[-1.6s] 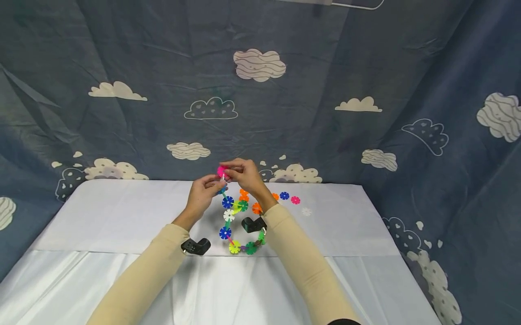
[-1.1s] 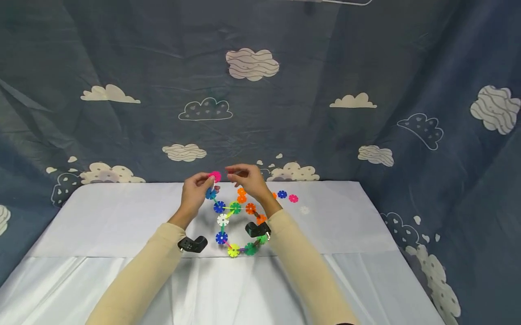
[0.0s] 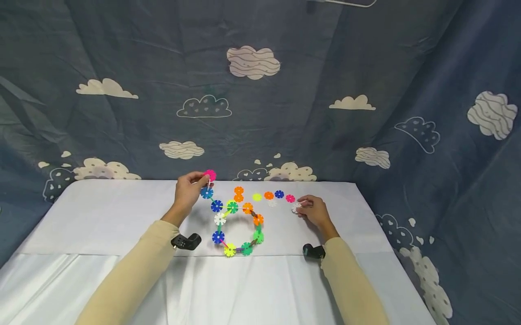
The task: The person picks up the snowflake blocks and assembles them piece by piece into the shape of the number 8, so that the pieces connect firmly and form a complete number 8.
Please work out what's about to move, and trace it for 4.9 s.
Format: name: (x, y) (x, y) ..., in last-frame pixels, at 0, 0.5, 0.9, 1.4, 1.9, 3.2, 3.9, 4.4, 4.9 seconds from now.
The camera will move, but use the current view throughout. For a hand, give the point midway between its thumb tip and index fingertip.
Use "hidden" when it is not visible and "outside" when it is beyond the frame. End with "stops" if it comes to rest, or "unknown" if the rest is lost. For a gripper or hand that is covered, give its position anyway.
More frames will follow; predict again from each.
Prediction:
white snowflake block: (296, 209) (243, 183) (220, 170) (219, 172) (218, 172) (210, 177) stops
white snowflake block: (273, 203) (273, 203) (273, 203) (273, 203) (273, 203) (273, 203) (271, 204) (262, 196) (222, 175)
right hand: (304, 205) (253, 182) (232, 169) (231, 170) (230, 169) (280, 203) (278, 204) (270, 195) (232, 172)

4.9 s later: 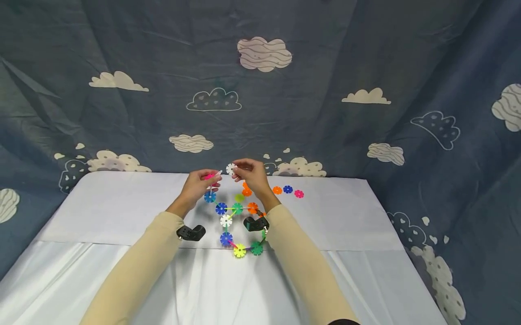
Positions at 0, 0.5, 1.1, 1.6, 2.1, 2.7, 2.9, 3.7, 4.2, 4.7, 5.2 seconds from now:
multicolored snowflake block assembly: (226, 220) (226, 221) (228, 222) (227, 227) (225, 226) (226, 226) (227, 228) (229, 229) (230, 229) (232, 233) (241, 237)
white snowflake block: (218, 173) (219, 174) (218, 176) (214, 180) (204, 182) (202, 186) (204, 190) (205, 190) (206, 189) (206, 193) (209, 202)
white snowflake block: (231, 169) (226, 168) (224, 172) (219, 174) (207, 175) (204, 178) (207, 183) (209, 183) (210, 183) (209, 186) (209, 195)
pink snowflake block: (299, 193) (299, 193) (299, 193) (299, 193) (299, 193) (300, 193) (292, 189) (221, 178) (217, 179) (215, 183) (215, 187)
left hand: (228, 173) (228, 174) (228, 175) (226, 172) (214, 175) (211, 179) (213, 181) (215, 180) (215, 180) (217, 181) (223, 190)
right hand: (241, 166) (236, 164) (233, 166) (228, 169) (282, 177) (306, 192) (298, 187) (231, 178) (227, 178) (226, 181) (235, 185)

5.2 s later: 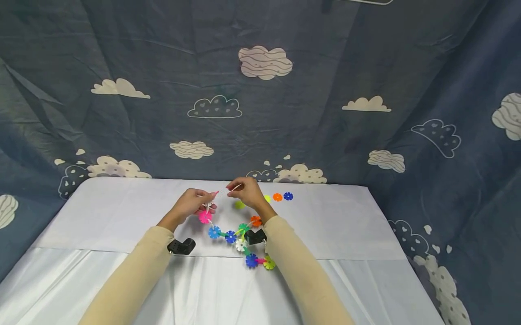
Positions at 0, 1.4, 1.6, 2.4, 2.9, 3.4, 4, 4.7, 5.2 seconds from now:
multicolored snowflake block assembly: (241, 245) (246, 245) (246, 245) (244, 244) (244, 244) (248, 248) (252, 244) (248, 240) (239, 237)
white snowflake block: (208, 209) (209, 218) (209, 217) (210, 217) (211, 218) (207, 224) (209, 220) (204, 217) (196, 211)
white snowflake block: (209, 202) (209, 209) (209, 208) (210, 209) (211, 210) (207, 215) (208, 212) (202, 209) (195, 203)
pink snowflake block: (215, 194) (216, 202) (215, 202) (218, 203) (218, 205) (213, 209) (210, 205) (203, 202) (196, 196)
yellow snowflake block: (240, 205) (226, 195) (224, 196) (224, 198) (223, 200) (219, 202) (215, 198) (206, 195) (199, 189)
blue snowflake block: (288, 196) (288, 196) (288, 196) (288, 196) (288, 196) (288, 196) (289, 196) (283, 192) (258, 188)
left hand: (223, 196) (225, 202) (225, 203) (227, 203) (227, 204) (224, 201) (220, 198) (212, 195) (206, 189)
right hand: (235, 192) (234, 191) (232, 191) (231, 192) (230, 194) (247, 192) (296, 194) (291, 189) (265, 186)

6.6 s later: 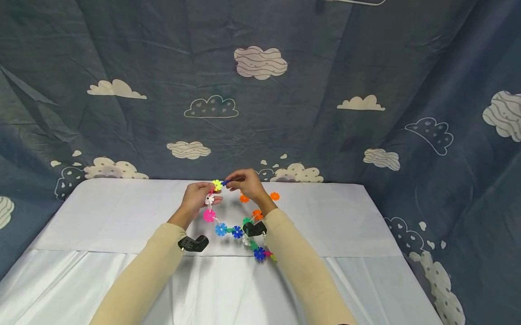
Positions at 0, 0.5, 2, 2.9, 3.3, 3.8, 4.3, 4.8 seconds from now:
white snowflake block: (210, 208) (211, 199) (199, 222) (198, 224) stops
white snowflake block: (210, 199) (211, 191) (198, 214) (197, 216) stops
pink snowflake block: (212, 191) (215, 183) (203, 207) hidden hidden hidden hidden hidden
yellow snowflake block: (217, 185) (219, 177) (207, 201) stops
blue snowflake block: (225, 182) (227, 174) (214, 196) stops
orange snowflake block: (274, 196) (274, 196) (274, 195) (277, 197) (245, 194) (226, 196) (224, 197) (221, 197)
left hand: (222, 185) (223, 175) (217, 195) (221, 197) stops
right hand: (235, 182) (236, 173) (278, 194) (283, 195) (253, 192) (235, 193) (233, 195) (230, 195)

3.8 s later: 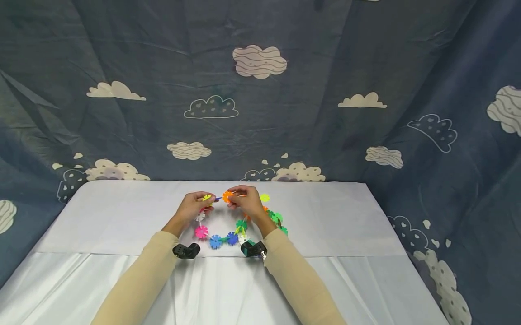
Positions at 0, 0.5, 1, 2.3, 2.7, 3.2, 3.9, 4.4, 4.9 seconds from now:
multicolored snowflake block assembly: (243, 238) (245, 238) (244, 236) (251, 243) (259, 241) (266, 232) (261, 235) stops
white snowflake block: (200, 217) (201, 218) (201, 219) (199, 233) (205, 236) (216, 238) stops
pink snowflake block: hidden hidden hidden (200, 225) (206, 229) (216, 229) (215, 233) stops
yellow snowflake block: (207, 198) (206, 198) (205, 200) (204, 218) (209, 221) (217, 221) (213, 225) stops
blue snowflake block: (217, 200) (217, 200) (216, 200) (209, 212) (212, 214) (219, 213) stops
orange snowflake block: (227, 197) (224, 198) (222, 198) (214, 208) (217, 209) (221, 209) stops
yellow snowflake block: (265, 198) (265, 198) (265, 198) (264, 197) (268, 195) (241, 200) (230, 209) stops
left hand: (223, 197) (224, 197) (223, 198) (219, 206) (222, 207) (226, 207) stops
right hand: (236, 194) (234, 195) (231, 195) (271, 199) (274, 197) (251, 197) (241, 207) (237, 208) (240, 201)

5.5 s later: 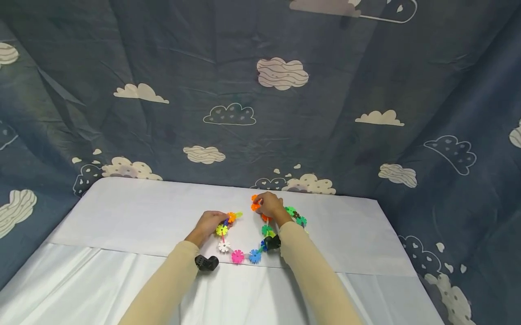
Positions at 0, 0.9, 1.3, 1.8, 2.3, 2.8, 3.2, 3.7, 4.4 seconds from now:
white snowflake block: (225, 246) (224, 246) (224, 246) (224, 247) (224, 247) (224, 247) (224, 253) (221, 258) (221, 261)
pink snowflake block: (223, 238) (222, 238) (223, 238) (222, 239) (223, 239) (223, 239) (221, 245) (217, 250) (217, 253)
yellow snowflake block: (221, 230) (222, 230) (222, 230) (222, 231) (222, 230) (221, 230) (218, 236) (214, 240) (213, 245)
blue snowflake block: (225, 223) (226, 223) (226, 223) (226, 223) (225, 222) (225, 223) (220, 228) (217, 232) (216, 236)
orange snowflake block: (231, 218) (232, 217) (232, 217) (232, 217) (231, 217) (230, 217) (223, 221) (222, 226) (221, 229)
yellow snowflake block: (239, 215) (240, 215) (239, 215) (238, 215) (238, 215) (237, 215) (230, 217) (228, 222) (226, 223)
orange snowflake block: (256, 207) (249, 213) (248, 213) (245, 215) (245, 213) (243, 213) (237, 214) (236, 219) (233, 221)
orange snowflake block: (255, 199) (255, 199) (255, 199) (255, 199) (256, 197) (256, 198) (255, 206) (254, 209) (244, 224)
right hand: (262, 207) (256, 210) (255, 208) (251, 210) (260, 198) (262, 199) (261, 204) (263, 206) (254, 223)

